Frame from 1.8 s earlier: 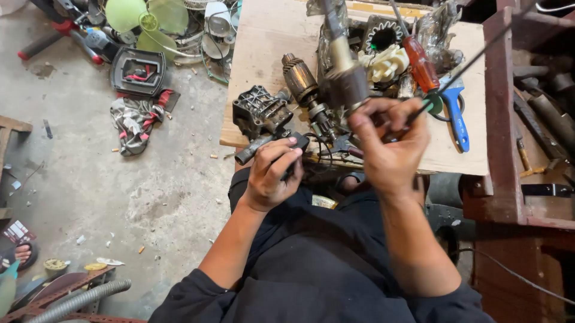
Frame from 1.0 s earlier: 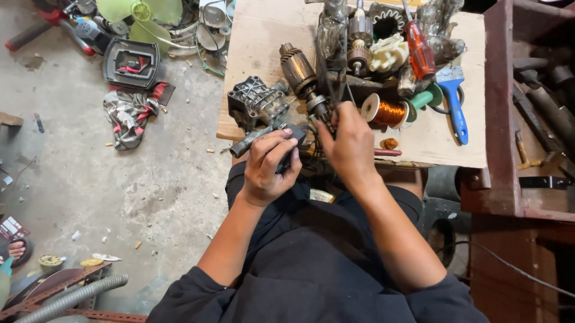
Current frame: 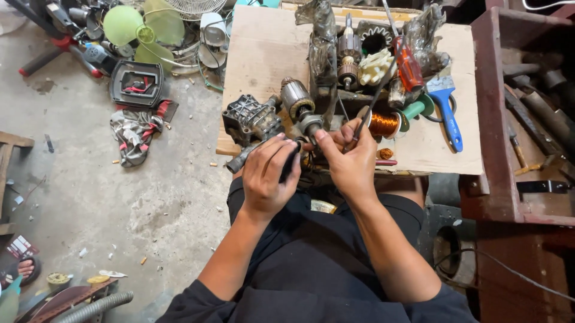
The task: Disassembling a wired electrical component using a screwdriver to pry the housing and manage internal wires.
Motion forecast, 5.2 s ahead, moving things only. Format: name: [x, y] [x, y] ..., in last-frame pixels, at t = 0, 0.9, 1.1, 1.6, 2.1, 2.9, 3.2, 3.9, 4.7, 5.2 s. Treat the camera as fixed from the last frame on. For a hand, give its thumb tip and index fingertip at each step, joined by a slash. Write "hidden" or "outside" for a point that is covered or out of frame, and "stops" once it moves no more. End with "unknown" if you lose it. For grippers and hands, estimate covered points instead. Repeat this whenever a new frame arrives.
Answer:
metal pump with black wired switch box: [272, 139] [289, 117] [290, 119] [290, 121] [294, 103] [296, 109] stops
long screwdriver with brown handle: [374, 101] [409, 49] [413, 51] [384, 145] [345, 178] [335, 177] [334, 184] [330, 180] [327, 171] [330, 173]
large motor armature with pinion gear: [302, 109] [373, 40] [379, 42] [375, 71] stops
left hand: [300, 152]/[297, 142] [306, 136]/[302, 129] [305, 138]/[297, 125] [293, 161]/[272, 145] [304, 133]/[277, 109] [317, 145]/[309, 107] [315, 143]/[313, 102] [311, 135]/[309, 102] stops
right hand: [322, 133]/[343, 139] [366, 71]/[389, 80] [362, 73]/[399, 80] [385, 173]/[382, 164] [355, 199]/[352, 188] [353, 203]/[343, 183] [348, 204]/[338, 182] [343, 192]/[333, 179] stops

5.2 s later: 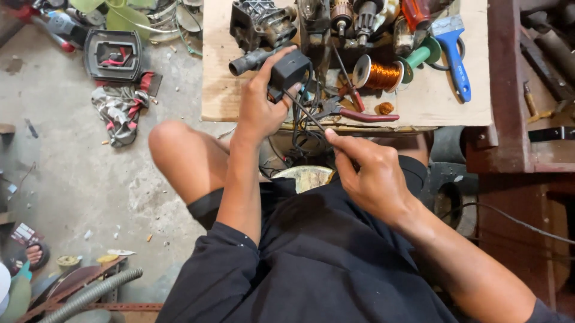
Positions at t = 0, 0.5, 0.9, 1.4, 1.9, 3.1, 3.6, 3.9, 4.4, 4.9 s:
long screwdriver with brown handle: [323, 130] [324, 132] [324, 142] [322, 125] [332, 137] [339, 135] [331, 138] [329, 143] [325, 133] [334, 136]
right hand: [340, 150]/[330, 135] [341, 144]/[326, 130] [337, 151]/[326, 138] [346, 154]/[328, 130] [359, 165]/[337, 134] [368, 152]/[357, 146] [349, 151]/[330, 151] [340, 165]/[338, 146] [340, 154]/[333, 134] [358, 146]/[339, 135]

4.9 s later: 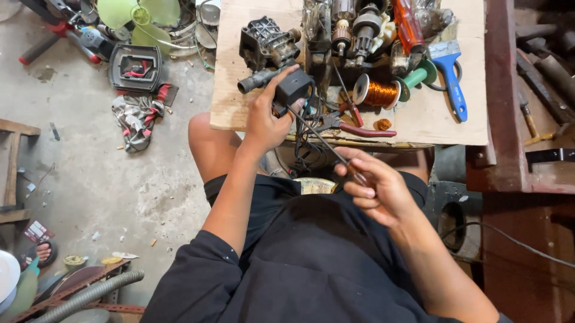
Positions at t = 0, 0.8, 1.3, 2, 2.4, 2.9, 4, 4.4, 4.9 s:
right hand: [355, 161]/[337, 150] [353, 162]/[335, 148] [335, 169]/[324, 156] [346, 162]/[331, 149] [334, 166]/[325, 154] [327, 186]/[335, 155] [334, 175]/[338, 159] [349, 159]/[334, 151] [336, 175]/[338, 154]

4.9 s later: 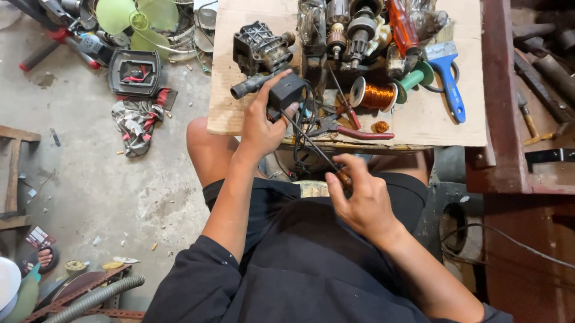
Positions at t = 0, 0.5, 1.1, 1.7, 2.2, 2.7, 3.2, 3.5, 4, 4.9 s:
right hand: [332, 178]/[334, 158] [350, 166]/[329, 181] [330, 175]/[335, 164] [357, 163]/[336, 184] [332, 178]/[335, 170] [341, 162]/[336, 158] [341, 182]/[333, 160] [342, 162]/[330, 153] [334, 171]/[329, 156] [343, 169]/[338, 179]

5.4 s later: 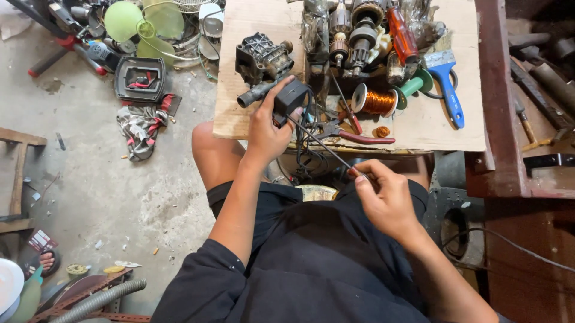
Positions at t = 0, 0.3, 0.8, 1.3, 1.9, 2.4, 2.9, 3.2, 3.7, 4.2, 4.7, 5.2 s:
right hand: [359, 178]/[353, 173] [360, 167]/[345, 192] [341, 181]/[343, 175] [355, 177]/[348, 172] [349, 174]/[340, 183] [352, 172]/[354, 179] [340, 174]/[347, 171] [370, 167]/[350, 158] [341, 182]/[345, 174] [344, 174]/[348, 171] [346, 171]/[346, 176] [355, 169]/[350, 163]

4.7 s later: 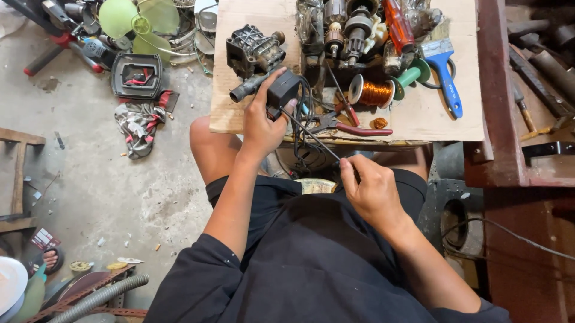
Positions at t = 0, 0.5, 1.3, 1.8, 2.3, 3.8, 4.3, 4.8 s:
metal pump with black wired switch box: [275, 76] [275, 76] [273, 77] [273, 76] [272, 77] [281, 81] [275, 82] [273, 88]
long screwdriver with brown handle: [331, 153] [332, 148] [332, 147] [328, 140] [326, 137] [427, 110] [382, 119] [312, 94]
left hand: [297, 99]/[286, 69] [296, 99]/[285, 68] [296, 100]/[285, 68] [296, 101]/[285, 67] [294, 101]/[284, 68] [301, 113]/[293, 76] [265, 100]/[282, 68] [255, 101]/[286, 77]
right hand: [344, 162]/[344, 168] [352, 159]/[348, 154] [332, 155]/[336, 145] [322, 143]/[323, 132] [321, 140]/[324, 134] [405, 115]/[407, 115] [351, 123]/[366, 116] [277, 114]/[303, 81]

